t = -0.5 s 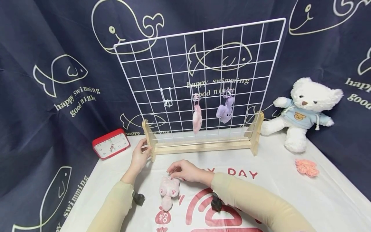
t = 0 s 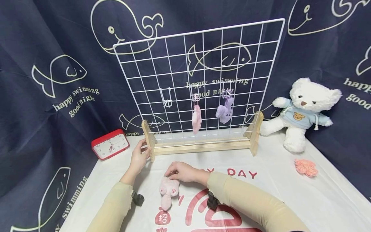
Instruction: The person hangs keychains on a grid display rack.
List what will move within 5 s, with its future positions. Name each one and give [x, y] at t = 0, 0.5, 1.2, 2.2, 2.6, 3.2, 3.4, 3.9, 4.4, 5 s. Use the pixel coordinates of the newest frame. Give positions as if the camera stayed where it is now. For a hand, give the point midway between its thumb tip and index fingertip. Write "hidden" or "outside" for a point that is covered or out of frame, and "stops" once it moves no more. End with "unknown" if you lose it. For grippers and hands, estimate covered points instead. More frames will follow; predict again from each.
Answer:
pale pink plush keychain: [169, 190] [169, 191] [168, 192] [167, 191] [167, 188] [169, 183] [169, 179] [171, 169] [172, 154] [170, 141]
right hand: [170, 179] [172, 181] [175, 182] [172, 177] [171, 173] [170, 168] [171, 166] [173, 157] [175, 142] [172, 128]

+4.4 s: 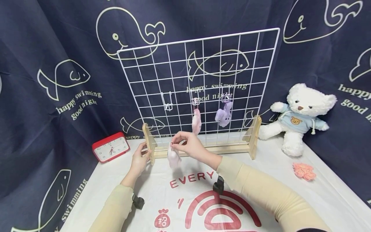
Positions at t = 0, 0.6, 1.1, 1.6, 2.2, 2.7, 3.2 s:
pale pink plush keychain: [173, 156] [171, 142] [167, 135] [165, 130] [167, 126] [168, 125] [168, 123]
right hand: [175, 145] [173, 130] [171, 122] [170, 116] [170, 112] [171, 111] [172, 109]

